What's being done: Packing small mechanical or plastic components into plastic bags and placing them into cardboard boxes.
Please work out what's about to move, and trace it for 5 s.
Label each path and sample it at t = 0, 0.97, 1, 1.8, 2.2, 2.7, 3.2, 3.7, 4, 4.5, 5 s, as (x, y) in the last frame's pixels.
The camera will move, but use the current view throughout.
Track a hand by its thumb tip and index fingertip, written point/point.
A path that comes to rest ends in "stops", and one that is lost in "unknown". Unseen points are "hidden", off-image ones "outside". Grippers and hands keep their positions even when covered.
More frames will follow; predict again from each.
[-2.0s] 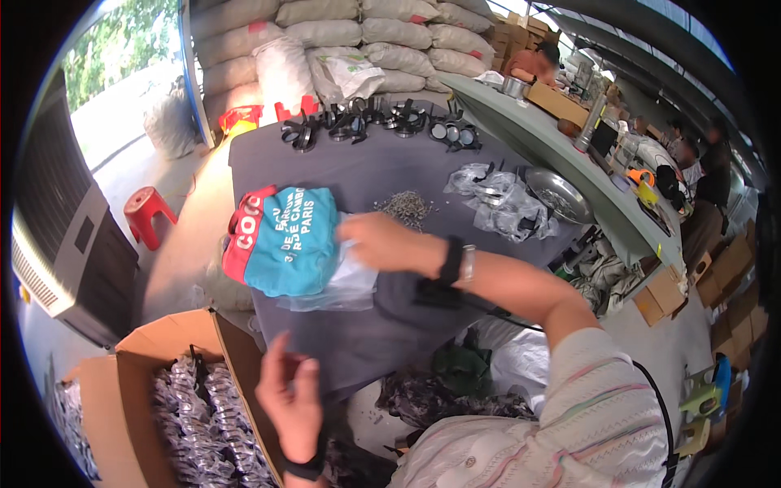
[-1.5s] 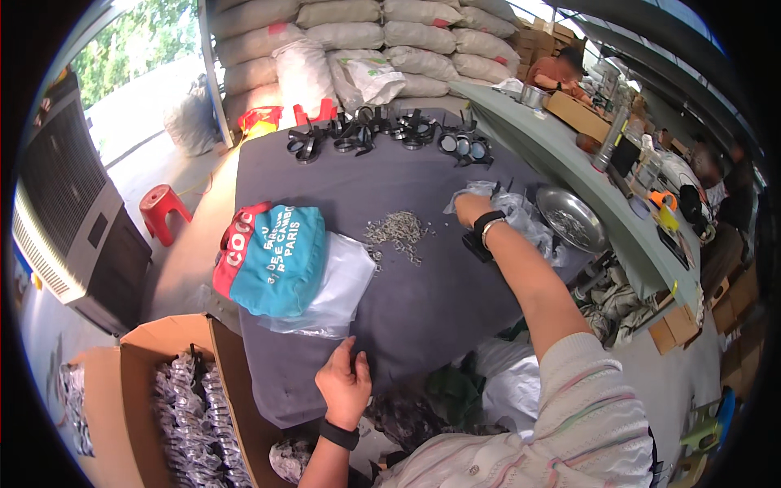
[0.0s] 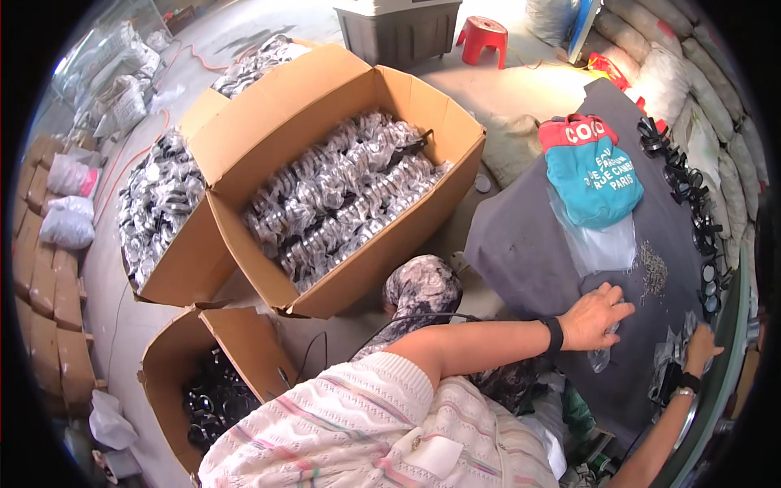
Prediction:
bundle of goggles in clear plastic bags: (603, 342) (610, 330) (612, 331) (604, 318) (610, 332) (617, 334) (616, 331) (619, 330) (620, 328) stops
left hand: (610, 341)/(629, 309) (611, 330)/(633, 305) (611, 330)/(633, 305) (610, 317)/(624, 291) (608, 325)/(627, 298) (621, 330)/(640, 301) (616, 324)/(635, 300) (619, 327)/(636, 300) (617, 331)/(638, 300) (613, 333)/(637, 299) (612, 328)/(634, 292)
right hand: (696, 337)/(700, 332) (667, 368)/(668, 367) (659, 375)/(660, 374) (618, 306)/(615, 314) (670, 351)/(671, 349) (647, 326)/(648, 330) (647, 329)/(647, 334) (657, 338)/(658, 342) (633, 334)/(631, 335) (620, 341)/(623, 326) (627, 338)/(629, 314)

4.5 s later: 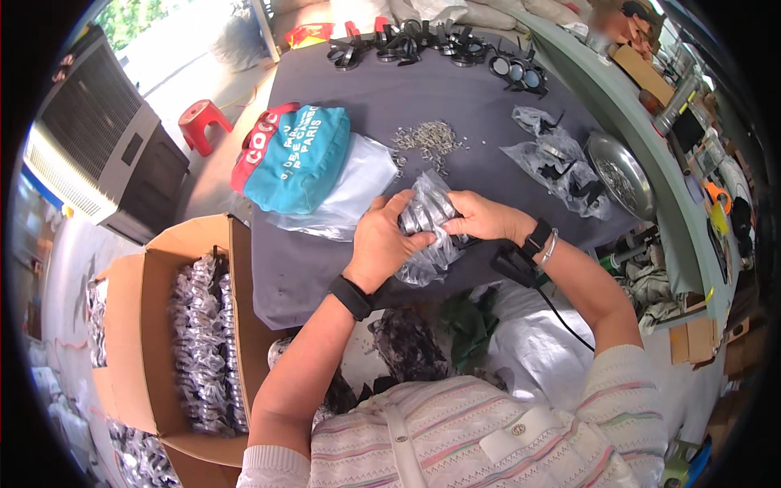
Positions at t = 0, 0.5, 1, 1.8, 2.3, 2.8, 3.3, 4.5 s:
bundle of goggles in clear plastic bags: (428, 224) (411, 232) (183, 338) (241, 416) (250, 421) (243, 418) (226, 406) hidden
left hand: (427, 236)/(409, 191) (410, 243)/(388, 199) (188, 352)/(165, 332) (244, 424)/(230, 413) (253, 431)/(241, 423) (244, 429)/(234, 422) (215, 418)/(211, 410) (245, 407)/(237, 400)
right hand: (441, 232)/(434, 217) (433, 230)/(413, 212) (189, 335)/(184, 331) (248, 418)/(247, 414) (253, 421)/(252, 414) (251, 415)/(249, 414) (226, 383)/(226, 383) (232, 301)/(226, 288)

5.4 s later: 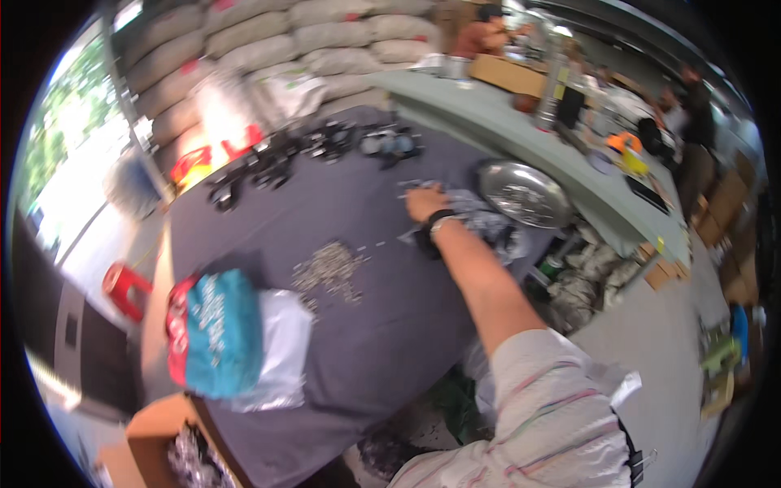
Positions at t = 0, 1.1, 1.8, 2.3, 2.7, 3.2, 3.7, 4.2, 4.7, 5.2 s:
bundle of goggles in clear plastic bags: (458, 210) (409, 353) (408, 321) (415, 325) (417, 318) (422, 311) (423, 305) (421, 309) (429, 306) (418, 300)
left hand: outside (397, 306)/(394, 298) (408, 314)/(390, 277) (409, 314)/(397, 282) (408, 311)/(381, 272) (407, 312)/(383, 281) (409, 309)/(386, 274) (409, 305)/(390, 276) stops
right hand: (385, 200)/(384, 195) (398, 325)/(396, 326) (408, 293)/(410, 293) (461, 218)/(459, 219) (391, 287)/(405, 283) (439, 239)/(440, 235) (413, 276)/(423, 275) (398, 282)/(408, 288) (488, 236)/(491, 230) (428, 277)/(431, 269)

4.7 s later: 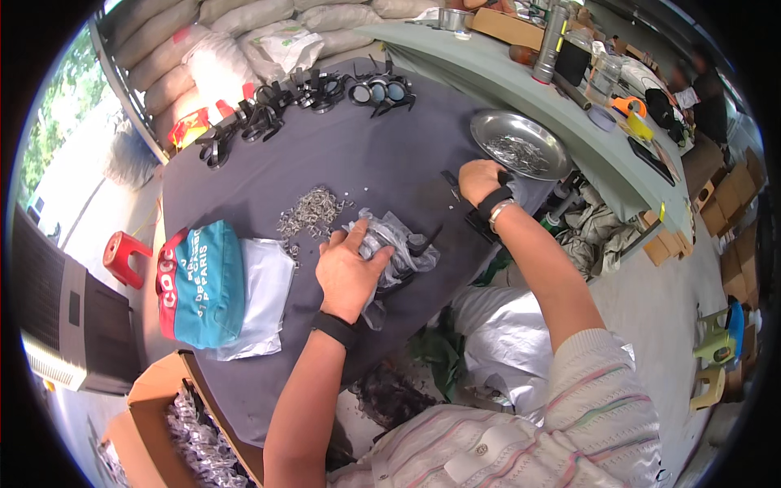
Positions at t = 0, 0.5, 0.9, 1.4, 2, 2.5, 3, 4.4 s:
bundle of goggles in clear plastic bags: (393, 254) (385, 247) (384, 249) (382, 256) (172, 449) outside outside (209, 482)
left hand: (386, 254)/(364, 223) (386, 254)/(363, 223) (386, 260)/(366, 225) (383, 260)/(364, 230) (186, 435)/(156, 418) outside outside (235, 485)/(210, 480)
right hand: (471, 184)/(474, 178) (402, 224)/(405, 216) (398, 249)/(390, 240) (398, 254)/(375, 239) (182, 418)/(165, 409) (239, 487)/(238, 485) outside/(267, 482) (211, 467)/(204, 461)

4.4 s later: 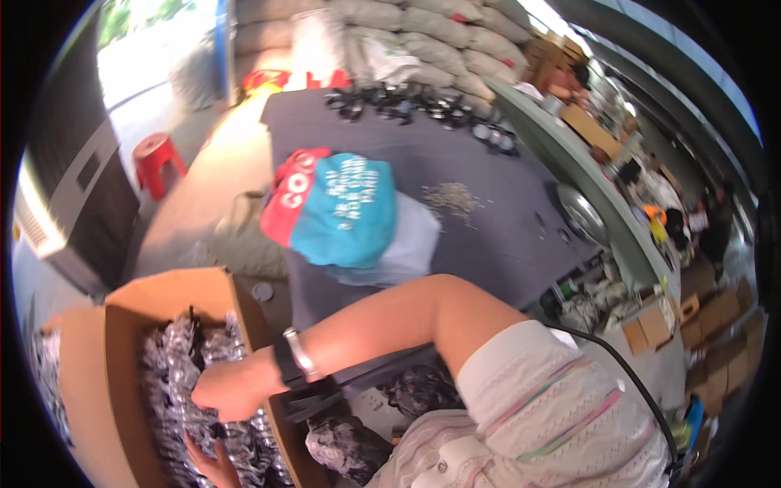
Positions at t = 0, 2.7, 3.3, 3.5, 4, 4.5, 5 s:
right hand: (234, 417)/(221, 407) (508, 233)/(512, 218) (504, 288)/(506, 260) (503, 282)/(507, 254) (500, 306)/(485, 269) (501, 318)/(480, 273) (503, 315)/(485, 273)

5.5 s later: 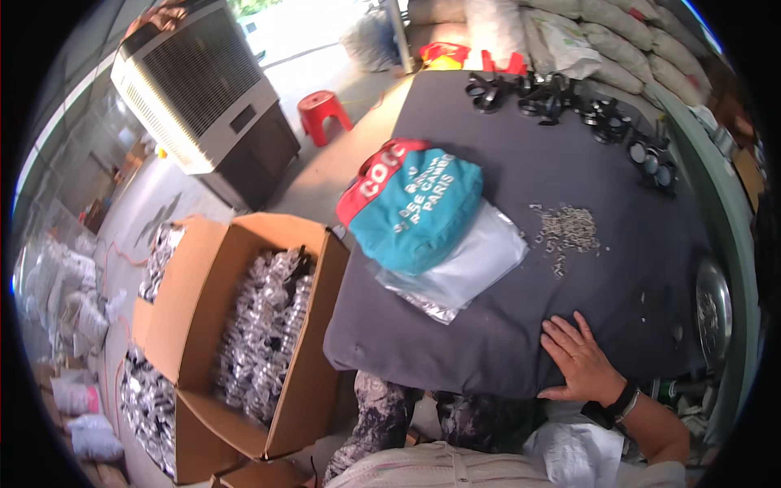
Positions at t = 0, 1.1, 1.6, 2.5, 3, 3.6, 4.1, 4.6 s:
left hand: (340, 420)/(344, 427) (455, 330)/(451, 329) (353, 480)/(350, 479) outside outside outside (301, 285)/(305, 290) (426, 135)/(414, 125)
right hand: (539, 401)/(548, 344) (528, 395)/(536, 337) (552, 396)/(557, 335) (589, 371)/(585, 326) (572, 427)/(575, 364) (569, 431)/(580, 385) (563, 442)/(565, 405) (557, 432)/(557, 396)

